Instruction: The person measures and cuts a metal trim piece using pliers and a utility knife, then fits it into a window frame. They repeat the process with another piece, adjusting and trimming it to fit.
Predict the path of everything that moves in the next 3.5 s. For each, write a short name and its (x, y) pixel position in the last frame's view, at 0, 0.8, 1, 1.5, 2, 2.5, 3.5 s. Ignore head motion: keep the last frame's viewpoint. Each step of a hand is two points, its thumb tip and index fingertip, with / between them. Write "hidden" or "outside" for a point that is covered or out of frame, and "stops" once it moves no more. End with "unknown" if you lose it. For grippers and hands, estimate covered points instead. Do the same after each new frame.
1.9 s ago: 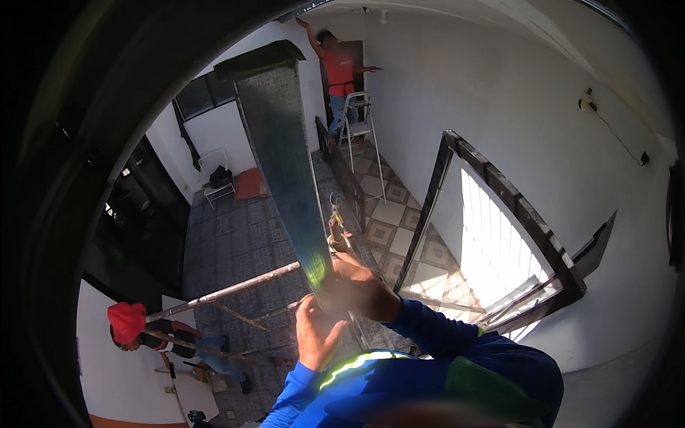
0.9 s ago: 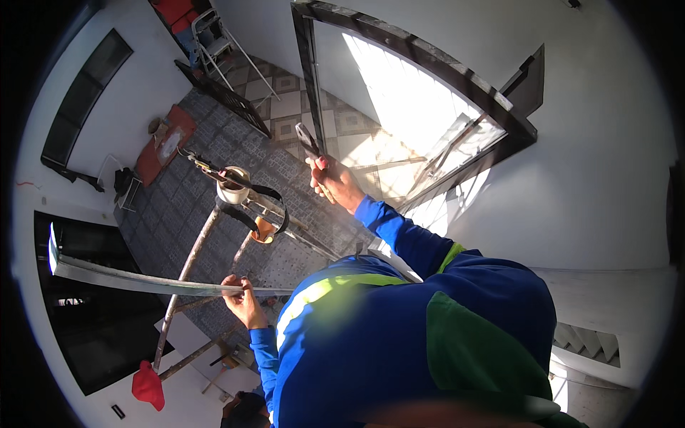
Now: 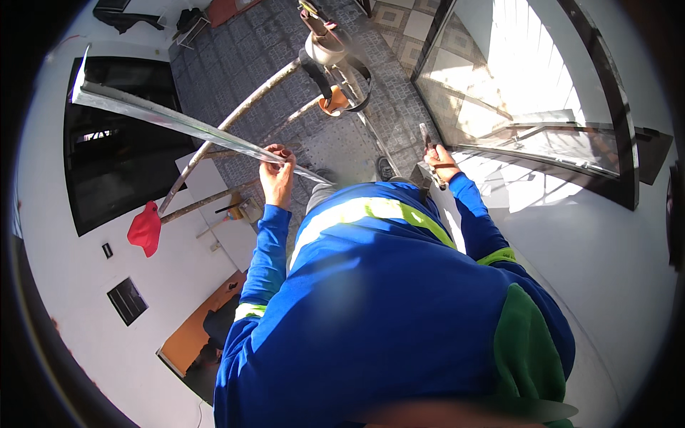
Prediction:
long silver metal trim strip: (209, 134) (218, 189) (222, 180) (213, 184) (215, 183) (242, 168) (197, 161)
red-handled pliers: (431, 153) (398, 162) (424, 119) (604, 51) (449, 116) (364, 167) (358, 158)
left hand: (293, 156)/(281, 147) (282, 175)/(273, 168) (286, 174)/(277, 166) (286, 168)/(278, 162) (288, 168)/(280, 161) (284, 166)/(277, 157) (228, 155)/(222, 145)
right hand: (424, 158)/(428, 156) (396, 167)/(398, 165) (431, 127)/(427, 121) (608, 65)/(618, 60) (451, 112)/(443, 116) (357, 173)/(359, 171) (368, 202)/(369, 197)

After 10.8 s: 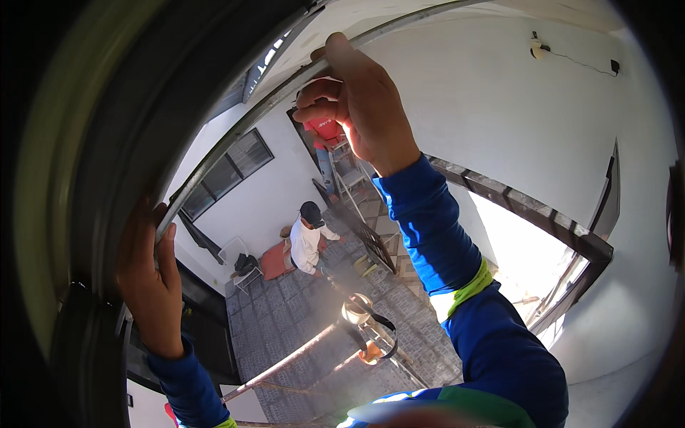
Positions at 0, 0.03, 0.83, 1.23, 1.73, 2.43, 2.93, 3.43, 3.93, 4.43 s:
long silver metal trim strip: (289, 86) (295, 83) (195, 174) (203, 294) (391, 290) (388, 370) (386, 376) (342, 372) (358, 355) (356, 356)
left hand: (164, 229)/(154, 208) (165, 229)/(156, 209) (186, 218)/(172, 198) (301, 251)/(294, 229) (390, 308)/(381, 289) outside/(333, 423) outside/(369, 421) outside outside outside
right hand: (340, 38)/(312, 61) (336, 39)/(310, 63) (371, 32)/(339, 58) (443, 109)/(424, 126) (476, 228)/(464, 227) (411, 362)/(403, 348) (415, 355)/(409, 347) (356, 369)/(351, 370) (362, 340)/(360, 337) (367, 350)/(366, 342)

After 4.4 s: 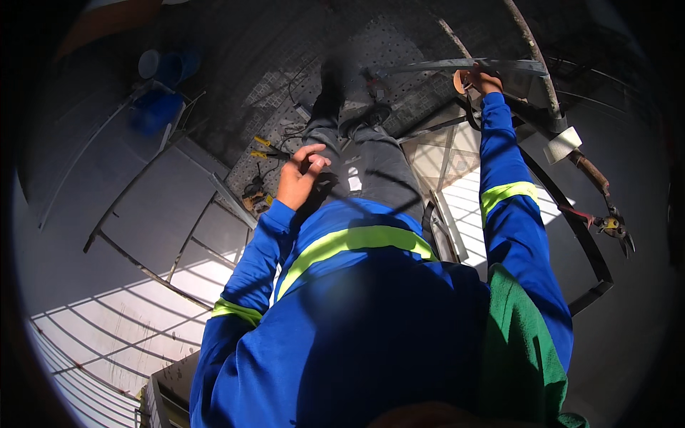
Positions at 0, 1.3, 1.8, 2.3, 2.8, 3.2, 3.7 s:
left hand: (322, 162)/(323, 148) outside outside outside (275, 134)/(267, 130) (257, 141)/(252, 138) (266, 87)/(241, 78)
right hand: (466, 69)/(474, 67) (426, 175)/(425, 171) (438, 168)/(438, 168) (449, 175)/(448, 174) outside outside outside

